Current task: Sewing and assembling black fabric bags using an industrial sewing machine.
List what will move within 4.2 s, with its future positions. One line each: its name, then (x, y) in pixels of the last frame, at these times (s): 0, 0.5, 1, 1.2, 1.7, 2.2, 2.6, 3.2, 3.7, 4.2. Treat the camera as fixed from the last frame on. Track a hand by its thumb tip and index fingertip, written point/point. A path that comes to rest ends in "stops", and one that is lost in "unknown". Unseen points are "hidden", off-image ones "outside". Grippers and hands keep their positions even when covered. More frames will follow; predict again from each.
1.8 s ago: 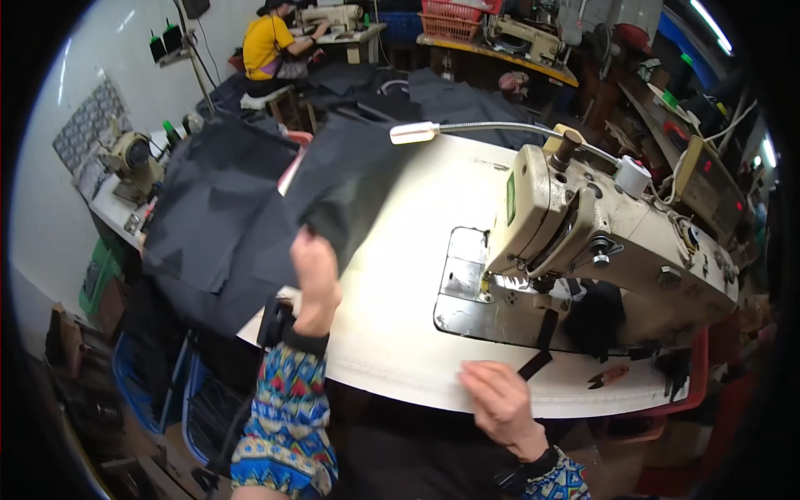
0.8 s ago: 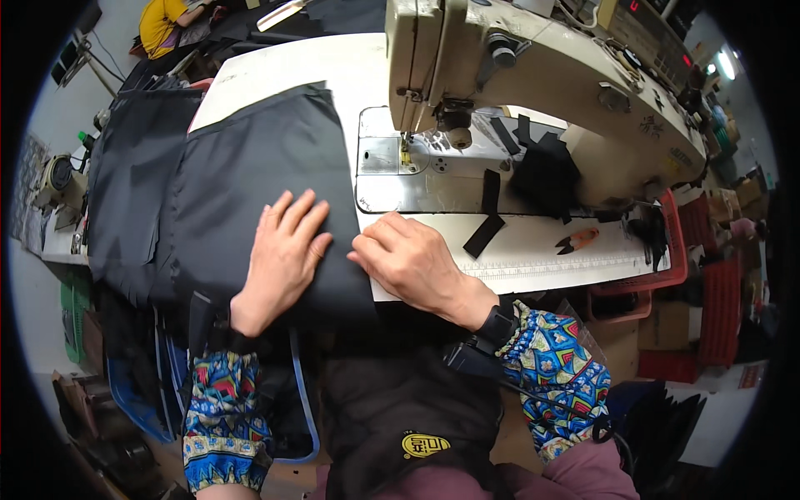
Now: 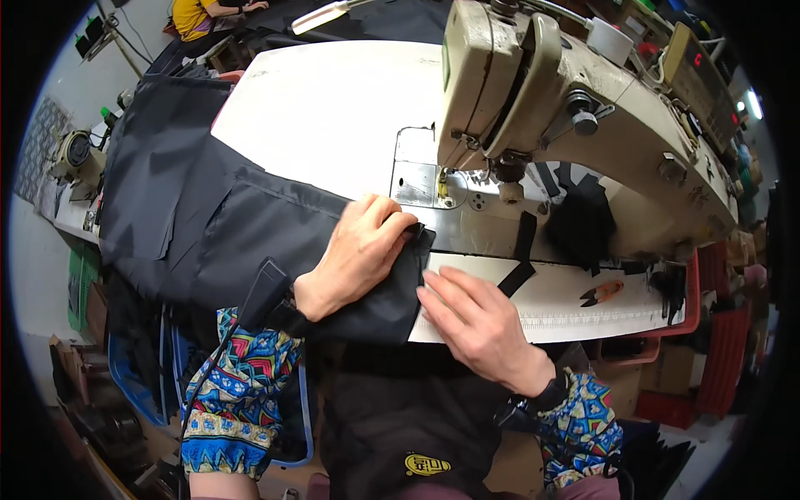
black fabric bag: (306, 256) (319, 246) (322, 248) (321, 244) (325, 233) (337, 219) (326, 222) (316, 265) (321, 330) (323, 321)
left hand: (406, 235)/(412, 222) (418, 237)/(418, 228) (411, 242)/(412, 232) (414, 237)/(411, 225) (420, 184)/(417, 177) (432, 256)/(450, 227) (433, 247)/(451, 219) (412, 436)/(417, 392) (359, 440)/(380, 443) (391, 451)/(386, 428)
right hand: (438, 318)/(428, 291) (442, 307)/(427, 279) (444, 303)/(429, 279) (448, 299)/(432, 276) (477, 248)/(438, 225) (665, 292)/(674, 266) (652, 291)/(656, 268) (414, 388)/(409, 391) (423, 416)/(424, 413) (418, 445)/(408, 435)

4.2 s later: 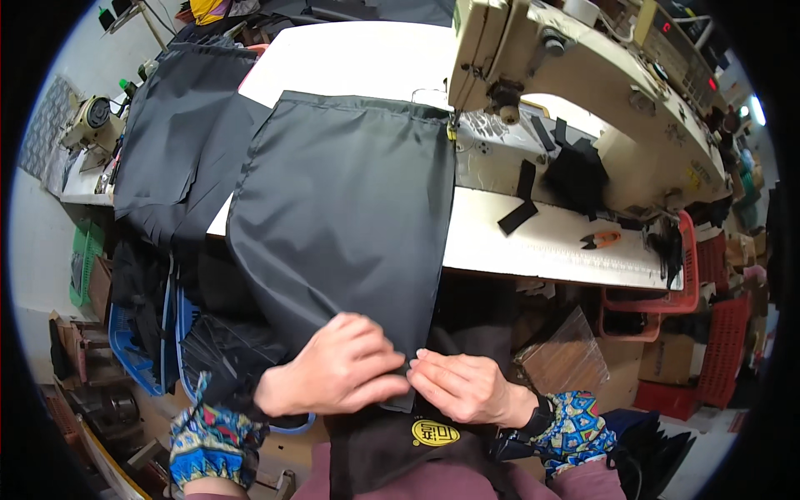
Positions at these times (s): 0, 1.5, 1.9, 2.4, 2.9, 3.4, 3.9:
black fabric bag: (344, 225) (358, 124) (369, 105) (367, 97) (367, 97) (367, 97) (360, 92)
short black webbing strip: (518, 217) (518, 217) (527, 211) (467, 266) (453, 266) (424, 226) (440, 200)
left hand: (401, 388)/(396, 362) (403, 277)/(432, 239) (409, 216)/(434, 195) (425, 250)/(427, 246) (436, 276)/(443, 276) (406, 242)/(408, 239) (422, 222)/(421, 210)
right hand: (428, 385)/(417, 372) (455, 252)/(445, 235) (509, 257)/(512, 233) (469, 300)/(460, 285) (454, 289)/(463, 282) (460, 218)/(457, 201) (458, 189)/(452, 177)

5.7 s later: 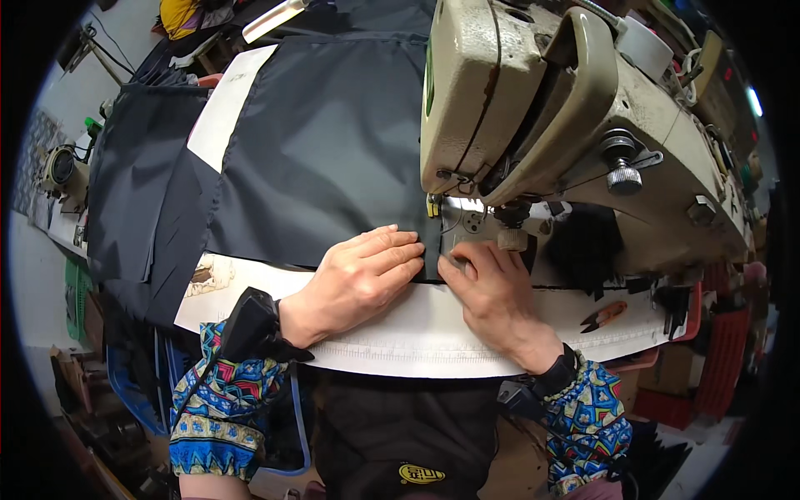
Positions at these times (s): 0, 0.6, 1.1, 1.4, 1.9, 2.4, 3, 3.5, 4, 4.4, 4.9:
black fabric bag: (328, 150) (323, 124) (328, 111) (319, 113) (342, 88) (369, 33) stops
black hemmed fabric panel: (181, 219) (181, 219) (181, 219) (181, 219) (181, 219) (181, 219) (181, 219) (185, 243) (278, 264) (263, 303) (273, 311)
left hand: (404, 274)/(421, 257) (415, 253)/(427, 239) (410, 222)/(422, 209) (409, 216)/(418, 205) (400, 186)/(416, 174) (217, 218)/(212, 196) (153, 215)/(156, 204) (225, 253)/(223, 245) (274, 303)/(266, 291) (226, 347)/(232, 351) (146, 231)/(141, 227)
right hand: (471, 277)/(443, 259) (633, 287)/(635, 258) (634, 317)/(640, 292) (649, 315)/(662, 286) (632, 323)/(647, 291) (636, 303)/(642, 287) (621, 304)/(622, 282) (617, 306)/(619, 288) (375, 350)/(357, 319) (383, 351)/(366, 319) (381, 351)/(371, 336)

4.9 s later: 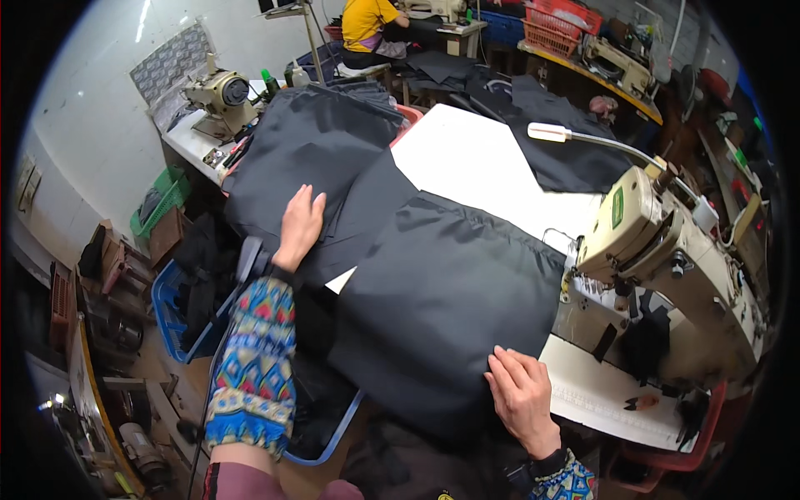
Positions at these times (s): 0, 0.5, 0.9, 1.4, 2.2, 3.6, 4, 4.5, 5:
black hemmed fabric panel: (448, 306) (458, 287) (461, 280) (467, 285) (530, 314) (531, 280) (501, 280) (497, 271) (499, 271)
black hemmed fabric panel: (306, 156) (313, 166) (318, 161) (376, 167) (443, 307) (461, 317) (461, 332) (458, 324) (471, 322)
left hand: (321, 194)/(313, 188) (357, 191)/(352, 192) (359, 192)/(358, 192) (340, 141)/(344, 148) (451, 330)/(456, 314) (498, 288)/(508, 261) (511, 342)/(522, 334) (527, 320)/(530, 314) (530, 322)/(532, 315)
right hand: (490, 375)/(493, 359) (503, 376)/(503, 360) (503, 377)/(503, 360) (504, 377)/(506, 361) (484, 395)/(484, 376) (472, 408)/(479, 397) (472, 418)/(476, 400) (517, 404)/(516, 385) (537, 379)/(536, 349)

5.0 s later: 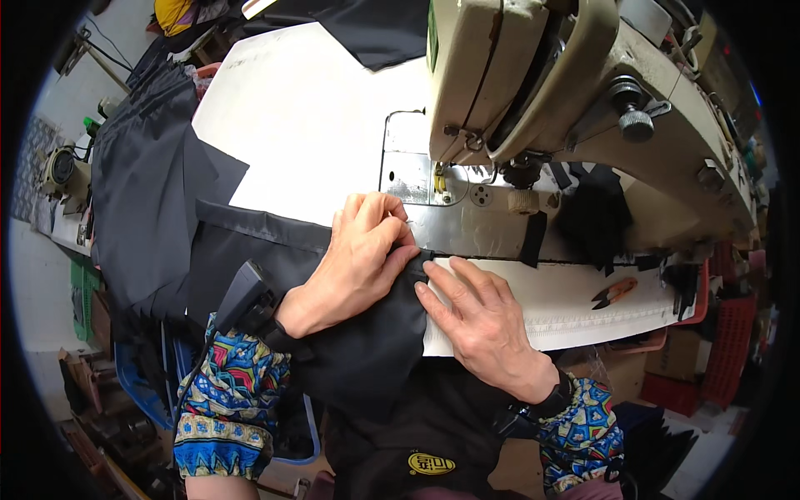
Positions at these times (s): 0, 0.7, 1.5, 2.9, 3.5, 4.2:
black hemmed fabric panel: (300, 227) (300, 170) (323, 156) (320, 333) (315, 270) (309, 219)
black hemmed fabric panel: (312, 300) (323, 263) (326, 241) (320, 333) (315, 270) (309, 219)
left hand: (408, 250)/(403, 242) (408, 175)/(402, 168) (428, 254)/(445, 224) (385, 461)/(391, 451) (422, 324)/(428, 299) (426, 250)/(429, 222)
right hand: (448, 318)/(428, 285) (478, 237)/(431, 206) (653, 286)/(659, 259) (419, 457)/(408, 451) (417, 434)/(405, 425) (434, 371)/(422, 360)

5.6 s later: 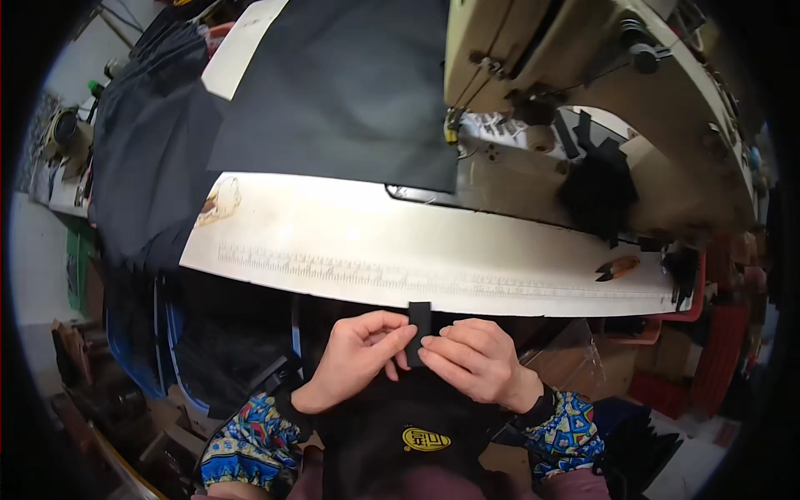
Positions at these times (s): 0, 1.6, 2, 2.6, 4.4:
black hemmed fabric panel: (344, 100) (336, 87) (335, 87) (342, 65) (248, 174)
black hemmed fabric panel: (344, 100) (336, 87) (335, 87) (342, 65) (248, 174)
short black webbing strip: (419, 332) (440, 161) hidden hidden hidden
left hand: (409, 332)/(416, 328) (414, 193)/(421, 178) (406, 198)/(426, 179) (420, 162)/(435, 148) (129, 322)/(166, 261)
right hand: (442, 363)/(428, 351) (476, 204)/(459, 180) (471, 212)/(454, 184) (666, 261)/(672, 237) (332, 195)/(328, 181)

